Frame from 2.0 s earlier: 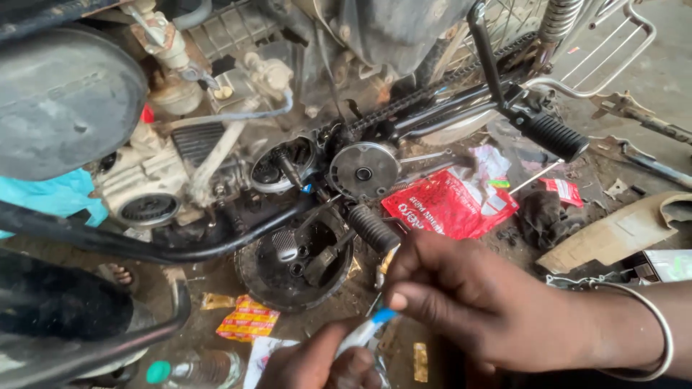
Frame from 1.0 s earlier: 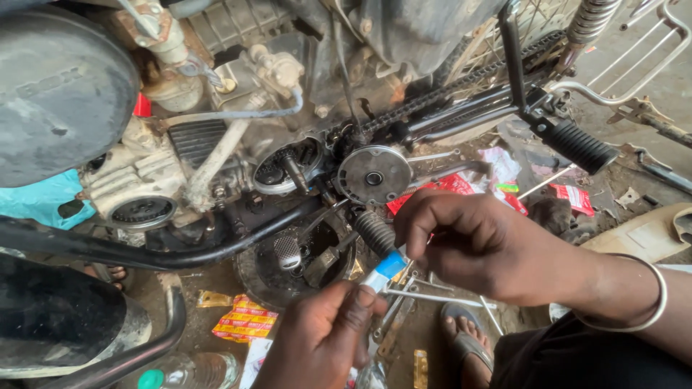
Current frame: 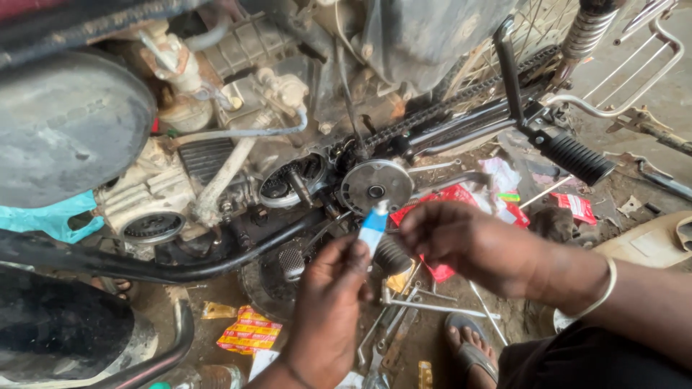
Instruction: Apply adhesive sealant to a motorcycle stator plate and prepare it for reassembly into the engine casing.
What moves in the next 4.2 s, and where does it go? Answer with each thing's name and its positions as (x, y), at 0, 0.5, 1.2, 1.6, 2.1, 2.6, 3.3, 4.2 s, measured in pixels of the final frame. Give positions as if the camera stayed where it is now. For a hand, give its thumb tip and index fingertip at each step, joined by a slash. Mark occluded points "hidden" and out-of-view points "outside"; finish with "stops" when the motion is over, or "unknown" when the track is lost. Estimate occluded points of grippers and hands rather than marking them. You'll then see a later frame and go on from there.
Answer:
blue and white sealant tube: (372, 230) (423, 208) (581, 344) outside (464, 206) (431, 129) (455, 119) (406, 193)
round metal stator plate with coils: (375, 190) (375, 190) (375, 190) (375, 190) (375, 190) (375, 190) (400, 187) (388, 219)
left hand: (363, 250)/(372, 246) (426, 234)/(424, 226) outside/(467, 373) (444, 367)/(416, 320) unknown
right hand: (430, 249)/(407, 231) (443, 226)/(425, 220) (618, 325)/(429, 205) outside/(415, 356) (494, 213)/(469, 194) (448, 127)/(438, 119) (472, 111)/(458, 109) (418, 194)/(401, 172)

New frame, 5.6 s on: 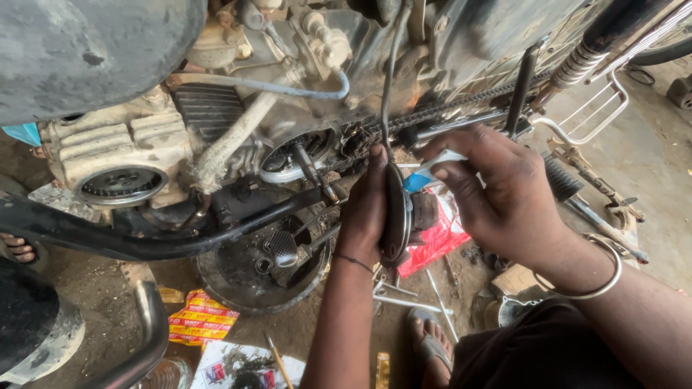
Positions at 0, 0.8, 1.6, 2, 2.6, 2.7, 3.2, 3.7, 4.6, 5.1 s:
blue and white sealant tube: (430, 171) (434, 129) (541, 193) (527, 189) (528, 201) (530, 202) (538, 202) (532, 202) (525, 188) (515, 186)
round metal stator plate with coils: (404, 216) (398, 215) (435, 165) (440, 160) (437, 163) (439, 162) (443, 159) (415, 163) (397, 166) (402, 163)
left hand: (372, 145)/(400, 179) (366, 150)/(401, 182) (411, 124)/(438, 138) (410, 110)/(436, 131) (432, 117)/(454, 115) (428, 118)/(457, 113) (418, 123)/(463, 120) (381, 134)/(458, 96) (370, 138)/(457, 93) (365, 136)/(474, 98)
right hand: (436, 166)/(429, 154) (435, 125)/(430, 120) (560, 195)/(554, 186) (542, 189)/(544, 182) (539, 197)/(550, 188) (539, 197)/(553, 189) (545, 200)/(560, 191) (540, 206)/(560, 190) (532, 197)/(552, 179) (523, 199)/(537, 178)

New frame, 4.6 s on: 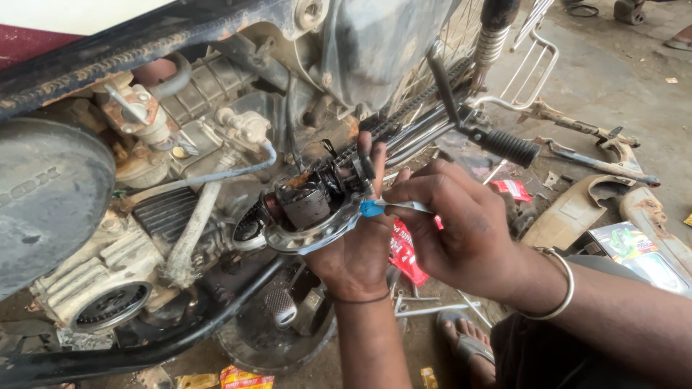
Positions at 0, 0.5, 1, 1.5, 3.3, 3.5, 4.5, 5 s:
blue and white sealant tube: (389, 206) (391, 202) (441, 161) (437, 148) (376, 160) (369, 166) (369, 172) (378, 168)
round metal stator plate with coils: (311, 211) (311, 210) (325, 220) (343, 242) hidden hidden hidden hidden
left hand: (273, 201)/(328, 137) (265, 204)/(336, 141) (274, 214)/(352, 158) (309, 229)/(354, 193) unknown
right hand: (405, 207)/(399, 195) (408, 207)/(400, 192) (454, 156)/(442, 147) (446, 139)/(434, 140) (379, 155)/(374, 155) (372, 164)/(368, 163) (372, 169)/(367, 167) (378, 167)/(375, 165)

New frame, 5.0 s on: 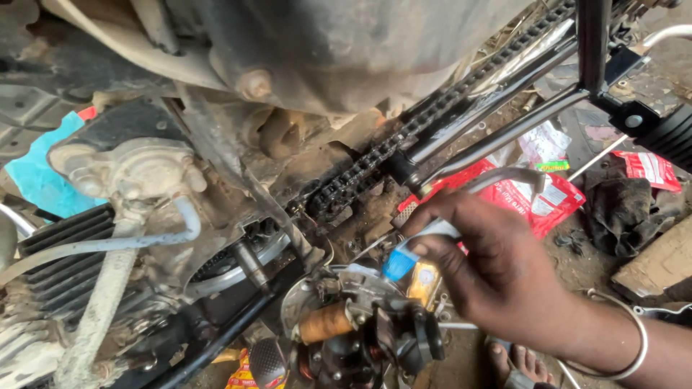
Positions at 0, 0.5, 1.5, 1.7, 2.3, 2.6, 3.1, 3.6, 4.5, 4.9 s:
blue and white sealant tube: (417, 247) (429, 248) (280, 334) (283, 338) (287, 336) (298, 347) (402, 373) outside outside outside
round metal stator plate with coils: hidden (353, 320) (361, 340) (356, 346) (358, 344) (349, 354) (349, 365) (368, 367) (398, 339) (392, 342)
right hand: (419, 244)/(413, 239) (438, 246)/(429, 234) (313, 320)/(264, 321) (328, 323)/(261, 328) (334, 338)/(265, 330) (333, 333)/(277, 331) (408, 359)/(406, 371) outside outside outside

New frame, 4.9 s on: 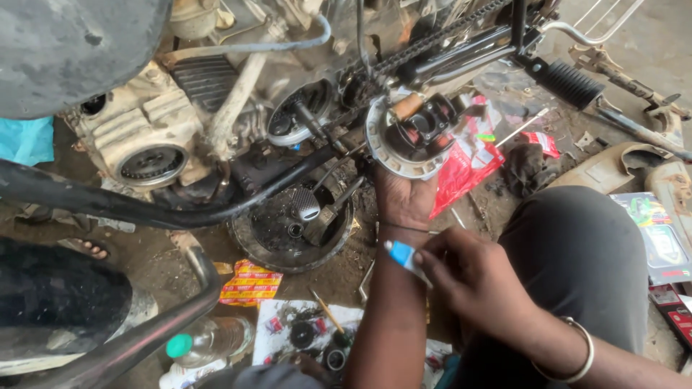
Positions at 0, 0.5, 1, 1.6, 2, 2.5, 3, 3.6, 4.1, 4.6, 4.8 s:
blue and white sealant tube: (409, 260) (409, 270) (406, 271) (409, 266) (397, 251) (421, 243) (421, 241) (416, 253) (381, 241) (379, 237) (385, 233)
small white tube cap: hidden (471, 219) (446, 229) (399, 245) (360, 231) (370, 212) (373, 226) (352, 239) (348, 240) (349, 241) (348, 248)
round metal stator plate with coils: (412, 133) (405, 135) (406, 136) (402, 133) (399, 124) (390, 121) (385, 121) (374, 125) (377, 121) (366, 125) (381, 120)
left hand: (402, 130)/(409, 108) (384, 129)/(395, 110) (384, 128)/(401, 107) (380, 130)/(392, 112) (377, 128)/(388, 114) (365, 121)/(378, 105) (350, 115)/(374, 99) (332, 118)/(365, 101) (337, 121)/(368, 103) (338, 145)/(353, 112) (339, 110)/(371, 97)
right hand: (422, 262)/(428, 252) (472, 229)/(477, 212) (460, 213)/(445, 211) (412, 258)/(398, 245) (363, 248)/(354, 225) (372, 223)/(367, 208) (385, 227)/(370, 220) (354, 241)/(353, 231) (355, 229)/(347, 228) (346, 247)/(353, 234) (341, 255)/(350, 238)

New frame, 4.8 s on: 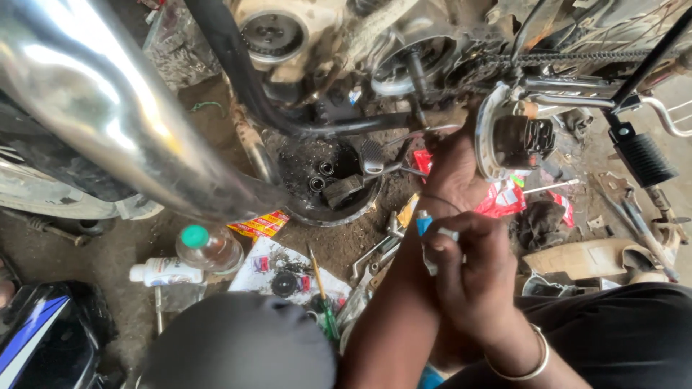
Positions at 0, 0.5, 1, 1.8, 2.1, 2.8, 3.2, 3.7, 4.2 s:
blue and white sealant tube: (426, 238) (429, 249) (379, 256) (301, 268) (301, 268) (307, 258) (290, 263) (301, 261) (299, 276)
round metal stator plate with coils: (511, 135) (508, 139) (508, 137) (509, 137) (502, 125) (510, 129) (501, 130) (517, 138) (527, 144)
left hand: (480, 104)/(512, 109) (472, 105)/(507, 107) (473, 105)/(502, 107) (476, 117)/(496, 119) (407, 181)/(420, 180) (396, 185)/(414, 183) (378, 185)/(397, 184) (506, 122)/(531, 123) (513, 124)/(531, 125)
right hand: (438, 236)/(454, 225) (420, 222)/(421, 211) (386, 260)/(409, 235) (511, 185)/(504, 183) (494, 135)/(483, 102) (329, 255)/(330, 245) (293, 272)/(298, 262) (307, 251)/(300, 250) (329, 258)/(321, 252)

